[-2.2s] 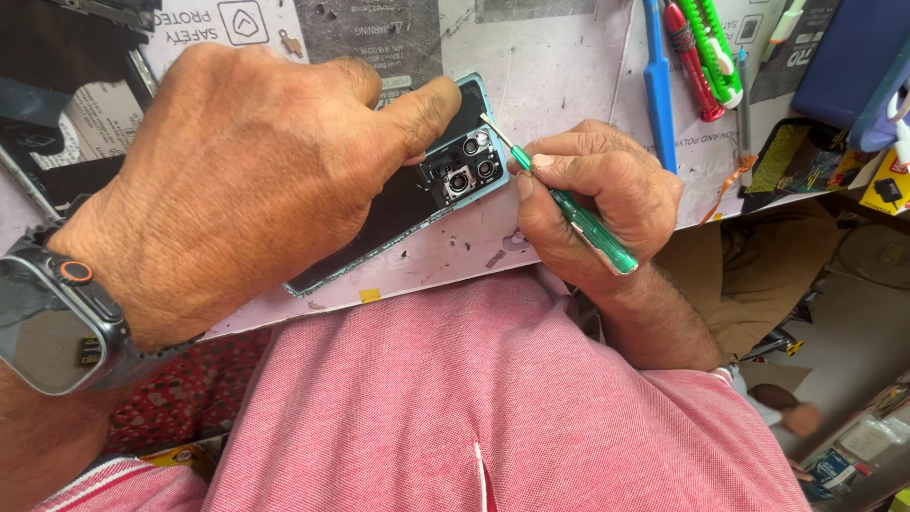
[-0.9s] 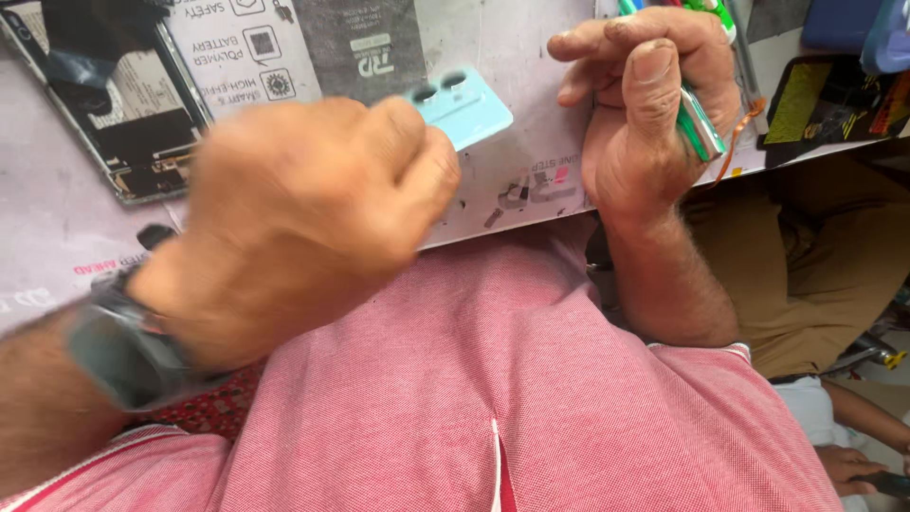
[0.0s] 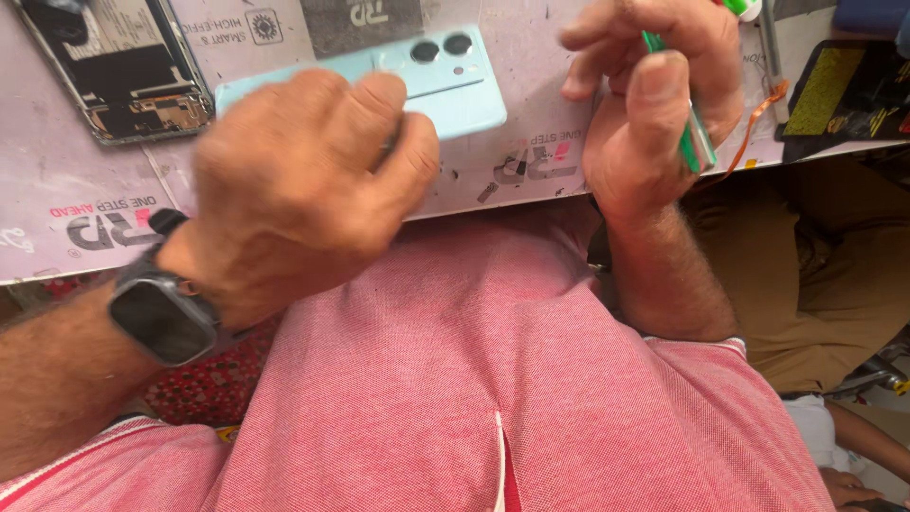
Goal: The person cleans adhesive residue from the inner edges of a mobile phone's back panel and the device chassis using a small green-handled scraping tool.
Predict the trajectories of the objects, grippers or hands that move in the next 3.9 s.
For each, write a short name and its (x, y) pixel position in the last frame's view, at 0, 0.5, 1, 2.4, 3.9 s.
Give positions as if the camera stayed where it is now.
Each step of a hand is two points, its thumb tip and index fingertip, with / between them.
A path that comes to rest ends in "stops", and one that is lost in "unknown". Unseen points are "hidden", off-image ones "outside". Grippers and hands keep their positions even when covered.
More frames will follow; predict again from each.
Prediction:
light blue phone back panel: (412, 88) (392, 123) (398, 117) (443, 108) (446, 110)
green-handled scraping tool: (685, 121) (654, 119) (590, 145) (543, 160) (549, 150)
left hand: (401, 148)/(402, 119) (404, 65)/(391, 22) (391, 165)/(409, 39) (407, 148)/(408, 79) (400, 153)/(407, 85)
right hand: (659, 83)/(629, 25) (620, 79)/(619, 50) (543, 105)/(553, 81) (491, 113)/(515, 117) (500, 107)/(524, 111)

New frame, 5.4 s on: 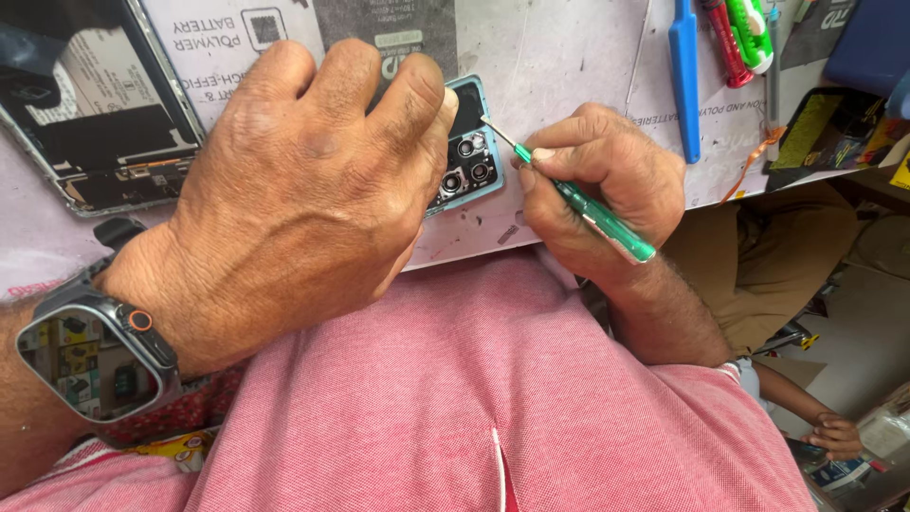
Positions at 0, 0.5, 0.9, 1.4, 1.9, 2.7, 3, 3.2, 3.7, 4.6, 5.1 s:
green-handled scraping tool: (580, 201) (568, 194) (570, 204) (569, 190) (581, 187) (573, 181) (575, 185) (569, 179) (611, 180) (509, 127) (594, 118)
left hand: (412, 174)/(427, 88) (408, 176)/(416, 99) (410, 173)/(415, 101) (407, 172)/(424, 84) (408, 184)/(434, 81) (413, 175)/(435, 84) (409, 188)/(437, 82) (416, 174)/(438, 78) (411, 179)/(438, 79) (422, 174)/(425, 108) (409, 181)/(432, 84)
right hand: (526, 153)/(549, 163) (510, 143)/(543, 153) (513, 145)/(545, 162) (514, 144)/(547, 156) (522, 142)/(549, 150) (515, 134)/(547, 142) (518, 136)/(546, 143) (517, 133)/(545, 142) (555, 138)/(585, 127) (502, 101)/(506, 105) (527, 76)/(575, 89)

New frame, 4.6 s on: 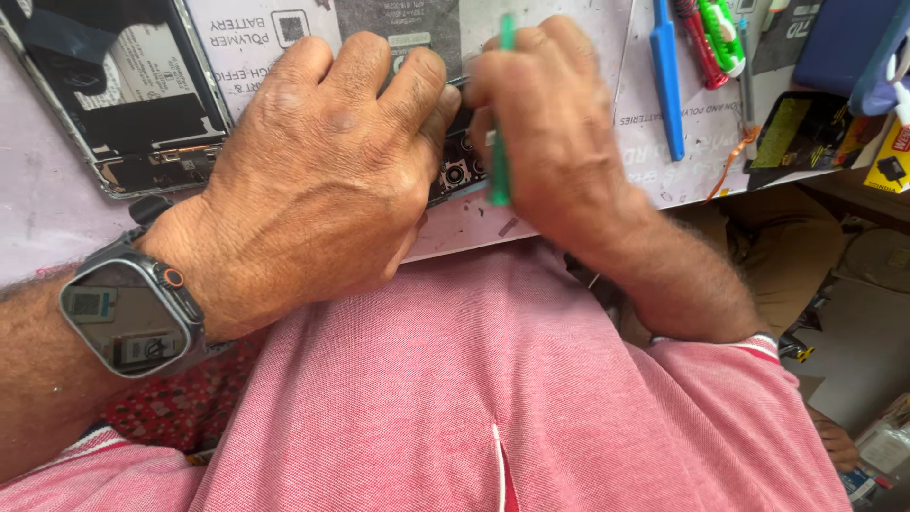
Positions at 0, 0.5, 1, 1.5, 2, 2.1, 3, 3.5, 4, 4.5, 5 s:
light blue phone back panel: (452, 151) (453, 146) (451, 150) (454, 152) (460, 153) (458, 153) (455, 152) (455, 150) (453, 151) (461, 301) (452, 185)
green-handled scraping tool: (502, 121) (580, 110) (537, 120) (544, 129) (550, 111) (539, 116) (562, 146) (575, 164) (546, 138) (505, 299) (526, 192)
left hand: (422, 162)/(424, 102) (409, 170)/(431, 79) (419, 159)/(434, 84) (421, 160)/(442, 79) (408, 185)/(424, 104) (403, 192)/(418, 110) (412, 162)/(433, 86) (410, 180)/(435, 83) (413, 174)/(432, 82) (432, 344)/(449, 263) (408, 236)/(433, 153)
right hand: (495, 98)/(499, 98) (518, 75)/(561, 82) (501, 94)/(524, 95) (491, 99)/(527, 111) (488, 103)/(530, 102) (484, 104)/(524, 113) unknown

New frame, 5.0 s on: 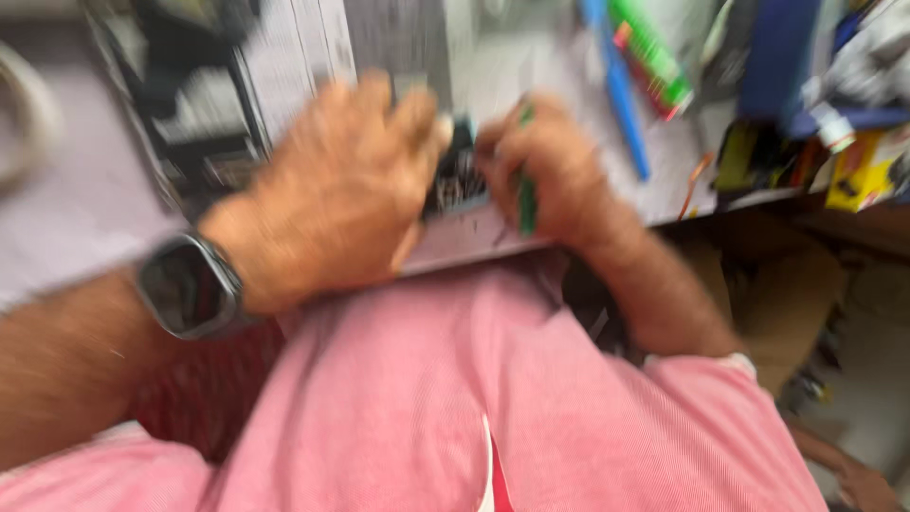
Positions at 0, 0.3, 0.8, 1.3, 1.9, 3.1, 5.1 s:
light blue phone back panel: (452, 168) (452, 132) (451, 134) (449, 137) (475, 150) (419, 87) hidden
green-handled scraping tool: (526, 178) (557, 131) (541, 137) (563, 135) (562, 162) (599, 197) (618, 83)
left hand: (407, 219)/(433, 134) (410, 150)/(438, 59) (405, 155)/(438, 57) (398, 164)/(433, 61) (420, 185)/(455, 78) (389, 158)/outside unknown
right hand: (483, 172)/(510, 176) (498, 109)/(543, 112) (487, 110)/(514, 116) (490, 110)/(537, 111) (521, 138)/(535, 162) (558, 162)/(553, 147) (566, 43)/(596, 38)

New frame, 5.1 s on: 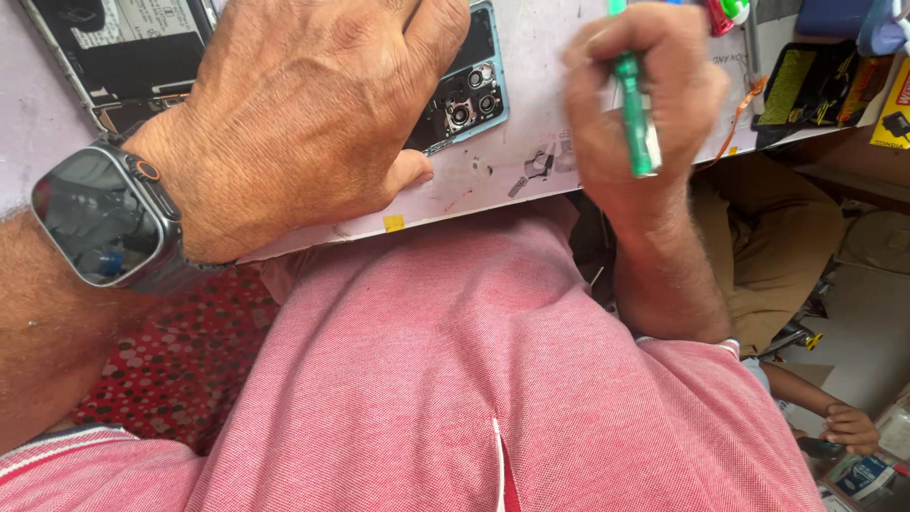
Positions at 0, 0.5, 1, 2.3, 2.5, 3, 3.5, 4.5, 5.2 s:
light blue phone back panel: hidden hidden (448, 98) (430, 106) (438, 79) (415, 37) (422, 70) (426, 79) (439, 75)
green-handled scraping tool: (628, 82) (578, 86) (558, 86) (645, 52) (629, 120) (605, 136) (587, 126) (572, 137) (543, 168)
right hand: (579, 47)/(607, 42) (519, 64)/(548, 59) (511, 61)/(531, 61) (608, 28)/outside (602, 104)/(590, 68) (553, 109)/(566, 93) (540, 109)/(556, 94) (525, 121)/(549, 113) (491, 142)/(509, 140)

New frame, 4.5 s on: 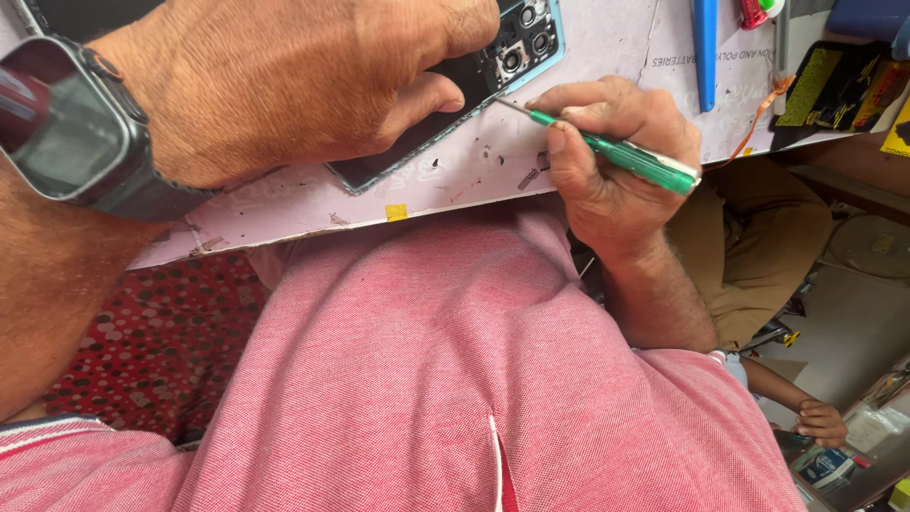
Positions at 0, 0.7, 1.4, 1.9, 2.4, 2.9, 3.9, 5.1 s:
light blue phone back panel: (458, 74) (471, 71) (469, 72) (472, 72) (477, 96) (467, 93) (460, 71) (459, 70)
green-handled scraping tool: (604, 145) (576, 177) (588, 169) (639, 100) (645, 94) (642, 92) (630, 103) (614, 131)
left hand: (459, 113)/(467, 48) (463, 102)/(465, 55) (466, 96)/(465, 56) (459, 98)/(457, 56) (456, 83)/(452, 56) (460, 122)/(466, 36) (457, 113)/(513, 12) (454, 106)/(505, 2)
right hand: (555, 124)/(583, 117) (520, 145)/(543, 146) (537, 134)/(567, 127) (593, 83)/(639, 79) (586, 78)/(638, 74) (579, 79)/(632, 80) (573, 87)/(630, 75) (553, 92)/(610, 91)

